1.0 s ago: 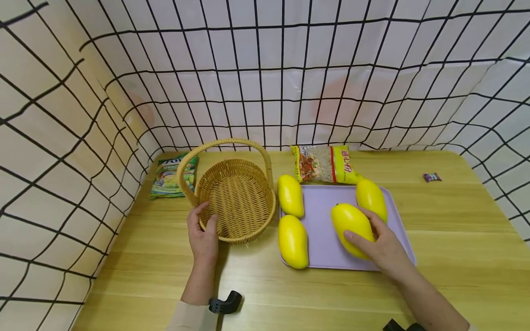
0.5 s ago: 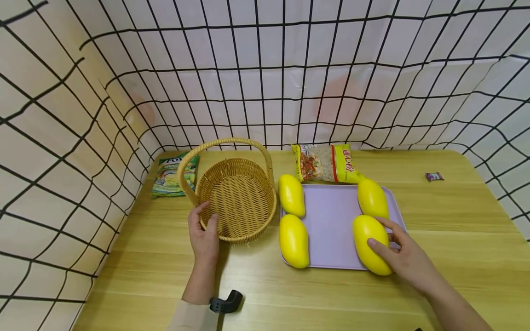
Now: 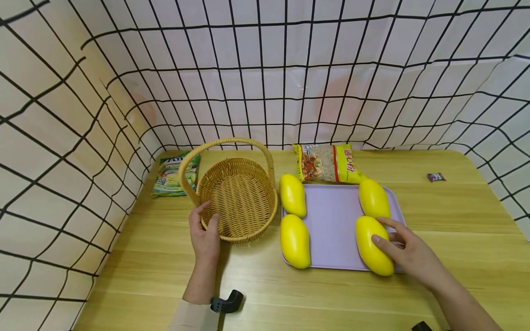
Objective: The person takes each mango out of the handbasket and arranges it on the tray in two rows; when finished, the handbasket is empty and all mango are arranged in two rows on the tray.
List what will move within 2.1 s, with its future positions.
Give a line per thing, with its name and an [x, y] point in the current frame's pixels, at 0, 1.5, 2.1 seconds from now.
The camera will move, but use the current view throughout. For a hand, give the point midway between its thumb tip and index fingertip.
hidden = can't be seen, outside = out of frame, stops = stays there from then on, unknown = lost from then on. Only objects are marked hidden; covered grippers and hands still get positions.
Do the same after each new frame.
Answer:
right hand: [377, 227] [380, 227] [399, 220]

